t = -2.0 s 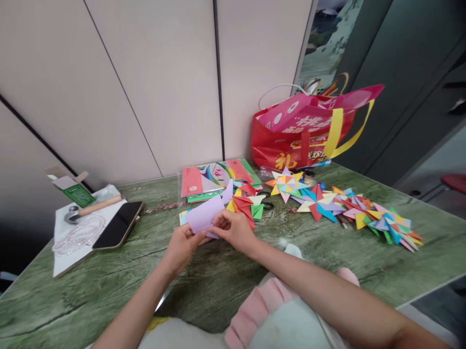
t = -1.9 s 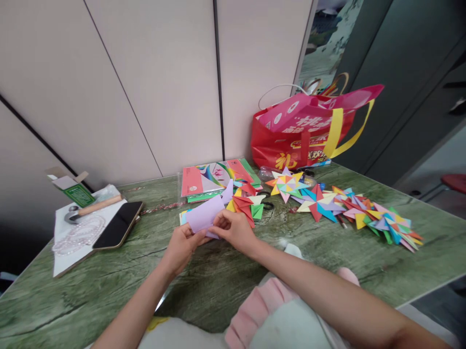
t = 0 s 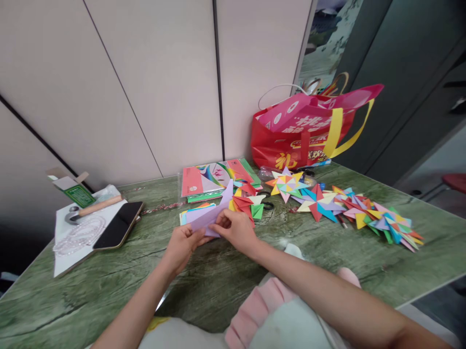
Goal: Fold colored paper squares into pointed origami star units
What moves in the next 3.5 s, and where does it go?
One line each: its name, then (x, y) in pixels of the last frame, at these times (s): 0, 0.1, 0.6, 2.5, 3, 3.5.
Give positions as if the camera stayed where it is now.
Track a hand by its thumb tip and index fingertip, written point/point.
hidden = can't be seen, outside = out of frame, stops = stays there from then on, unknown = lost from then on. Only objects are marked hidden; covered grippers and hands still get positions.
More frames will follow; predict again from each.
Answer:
lavender paper square: (206, 219) (204, 217) (205, 212) (193, 207) stops
left hand: (211, 230)/(212, 223) (206, 227)/(207, 220) (203, 222)/(202, 221) (194, 219)/(191, 214) (193, 219)/(190, 213) (192, 219)/(190, 210)
right hand: (211, 226)/(218, 227) (212, 224)/(218, 225) (203, 230)/(213, 215) unknown

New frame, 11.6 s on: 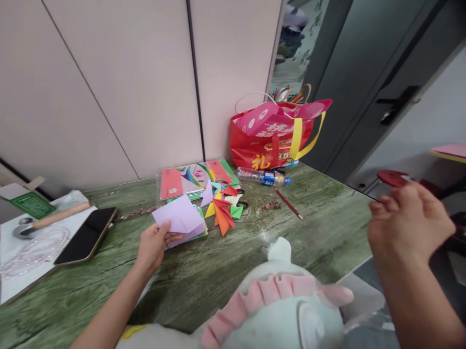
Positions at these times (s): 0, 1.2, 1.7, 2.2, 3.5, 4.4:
lavender paper square: (177, 215) (156, 205) (163, 185) (179, 194) (180, 200) (180, 199)
left hand: (173, 222)/(175, 220) (150, 214)/(152, 212) (157, 192)/(159, 191) (175, 192)/(178, 199) (173, 202)/(181, 203) (172, 199)/(178, 202)

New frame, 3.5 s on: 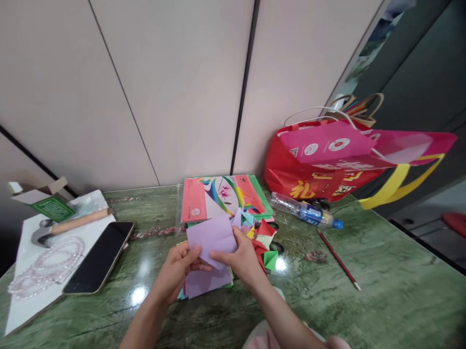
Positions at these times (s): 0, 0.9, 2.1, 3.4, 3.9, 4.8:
lavender paper square: (212, 240) (216, 245) (206, 270) (205, 273) (204, 275) (207, 282)
left hand: (206, 248)/(213, 244) (208, 251)/(212, 250) (206, 254)/(207, 262) (208, 258)/(206, 251) (210, 260)/(206, 253) (215, 270)/(210, 267)
right hand: (211, 255)/(220, 231) (216, 250)/(219, 232) (216, 249)/(209, 248) (212, 256)/(206, 246) (211, 258)/(205, 248) (212, 251)/(212, 255)

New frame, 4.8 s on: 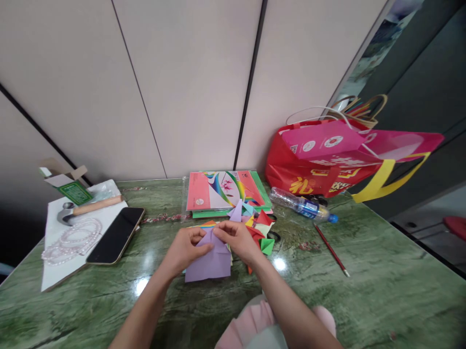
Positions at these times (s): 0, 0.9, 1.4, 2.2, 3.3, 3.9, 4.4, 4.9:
lavender paper square: (209, 256) (210, 255) (210, 254) (208, 252) (204, 254) (201, 247) (202, 240) (208, 237)
left hand: (216, 246)/(211, 245) (218, 244)/(213, 242) (216, 240)/(212, 239) (213, 238)/(209, 237) (205, 228)/(203, 235) (198, 222)/(197, 227) (203, 226)/(206, 224) (199, 223)/(193, 208)
right hand: (214, 231)/(213, 235) (212, 230)/(215, 238) (212, 230)/(214, 236) (212, 233)/(214, 237) (215, 237)/(216, 240) (209, 238)/(216, 230) (213, 234)/(214, 228) (220, 227)/(220, 220)

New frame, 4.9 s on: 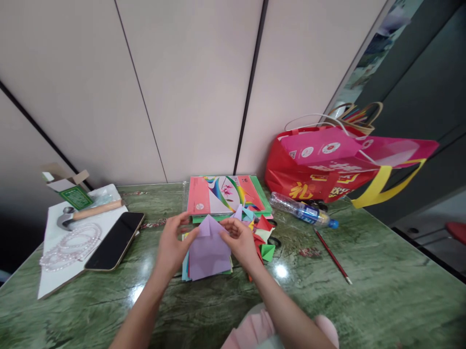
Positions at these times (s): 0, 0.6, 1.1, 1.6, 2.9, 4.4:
lavender paper square: (209, 242) (210, 237) (211, 216) (214, 216) (219, 214) (225, 215)
left hand: (200, 228)/(193, 213) (208, 237)/(209, 228) (203, 237)/(205, 230) (207, 235)/(208, 232) (208, 230)/(208, 221) (213, 232)/(213, 223)
right hand: (220, 232)/(220, 225) (222, 235)/(212, 232) (218, 235)/(218, 230) (215, 237)/(218, 235) (219, 230)/(222, 231) (220, 229)/(223, 223)

